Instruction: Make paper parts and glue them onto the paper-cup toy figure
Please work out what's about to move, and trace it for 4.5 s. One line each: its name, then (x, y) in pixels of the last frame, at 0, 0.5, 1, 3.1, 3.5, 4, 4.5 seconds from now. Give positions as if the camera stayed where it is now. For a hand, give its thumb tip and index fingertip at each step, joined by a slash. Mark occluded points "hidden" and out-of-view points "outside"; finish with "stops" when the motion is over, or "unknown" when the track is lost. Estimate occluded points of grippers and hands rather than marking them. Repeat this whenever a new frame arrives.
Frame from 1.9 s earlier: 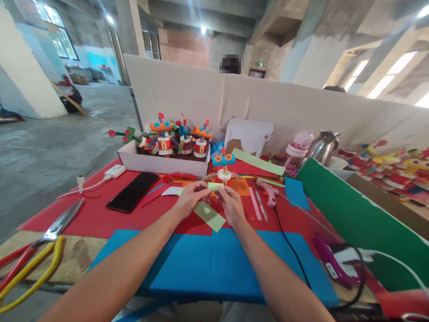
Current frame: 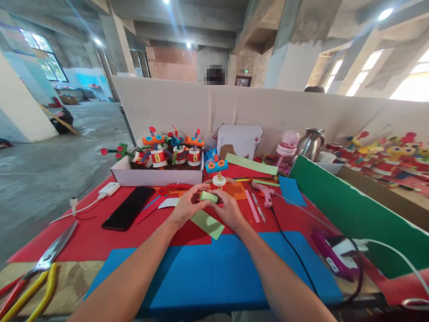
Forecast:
small light-green paper tube: (209, 197) (198, 188) (208, 195) (232, 217) (242, 211) stops
yellow-handled scissors: (42, 266) (42, 266) (42, 266) (166, 287) (212, 260) (230, 246) (230, 246)
left hand: (210, 202)/(209, 188) (194, 185)/(196, 184) (210, 199)/(206, 190) (156, 299)/(171, 260) (194, 269)/(199, 247) (212, 257)/(216, 245) (215, 259)/(218, 250)
right hand: (207, 203)/(206, 195) (219, 190)/(218, 192) (211, 194)/(207, 198) (237, 216)/(235, 214) (244, 212)/(244, 212) (245, 216)/(245, 217) (245, 217)/(243, 219)

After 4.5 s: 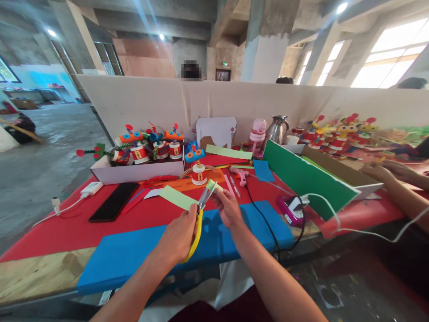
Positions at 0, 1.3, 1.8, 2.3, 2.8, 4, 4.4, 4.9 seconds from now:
small light-green paper tube: (214, 187) (211, 187) (211, 187) (211, 188) (210, 190) (222, 160) (216, 165) (217, 165)
yellow-handled scissors: (200, 207) (197, 211) (196, 211) (195, 210) (196, 210) (193, 168) (182, 173) (189, 176)
left hand: (195, 225)/(198, 219) (195, 233)/(198, 218) (196, 233)/(198, 225) (193, 230)/(196, 219) (190, 230)/(195, 216) (186, 178)/(191, 169) (180, 182)/(182, 174) (181, 186)/(188, 175)
right hand: (217, 189)/(217, 192) (212, 191)/(211, 190) (212, 193)/(211, 193) (214, 192)/(212, 190) (216, 191)/(213, 192) (221, 161)/(222, 161) (218, 161)/(219, 164) (218, 163)/(217, 165)

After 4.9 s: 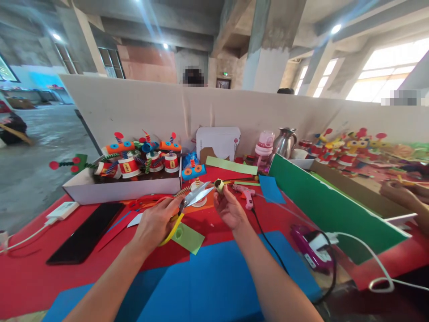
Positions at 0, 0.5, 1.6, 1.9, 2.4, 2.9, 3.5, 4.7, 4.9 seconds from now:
left hand: (174, 213)/(184, 197) (178, 215)/(186, 199) (180, 218)/(186, 205) (183, 219)/(188, 206) (180, 219)/(186, 207) (180, 218)/(186, 205) (181, 219)/(185, 208) (180, 216)/(186, 203) (180, 216)/(186, 202)
right hand: (221, 184)/(220, 186) (215, 186)/(217, 188) (214, 187)/(216, 188) (216, 187)/(217, 188) (213, 189)/(212, 190) (214, 189)/(214, 190) (217, 186)/(216, 187) (216, 188)/(219, 186) (212, 191)/(216, 190)

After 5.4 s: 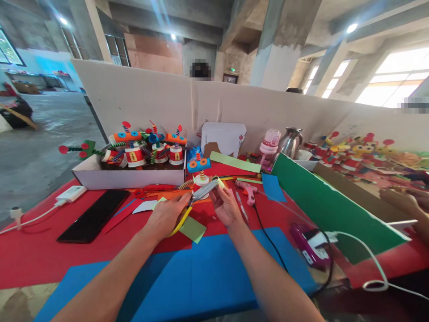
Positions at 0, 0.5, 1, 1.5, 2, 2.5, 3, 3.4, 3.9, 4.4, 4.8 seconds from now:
right hand: (216, 185)/(219, 184) (215, 185)/(219, 183) (224, 180)/(222, 181) (222, 181)/(222, 183) (220, 182)/(219, 183) (219, 182)/(220, 183) (222, 180)/(222, 183) (219, 183)/(219, 184) stops

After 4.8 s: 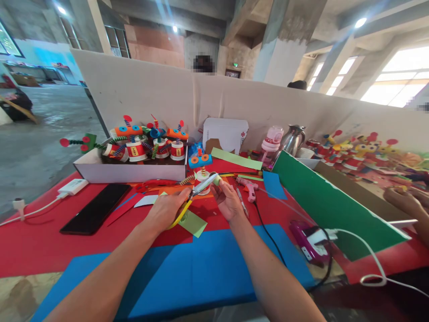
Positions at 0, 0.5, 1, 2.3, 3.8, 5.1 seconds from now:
small light-green paper tube: (217, 179) (220, 183) (215, 182) (204, 188) (220, 180) (220, 181)
yellow-handled scissors: (192, 192) (184, 184) (181, 184) (186, 187) (189, 189) (193, 194)
left hand: (185, 203)/(189, 196) (180, 196)/(185, 183) (177, 194)/(180, 180) (182, 196)/(185, 187) (183, 198)/(187, 187) (186, 202)/(191, 193)
right hand: (218, 179)/(221, 181) (222, 179)/(221, 179) (219, 180)/(220, 178) (204, 191)/(212, 184) (224, 176)/(222, 175) (223, 175)/(223, 181)

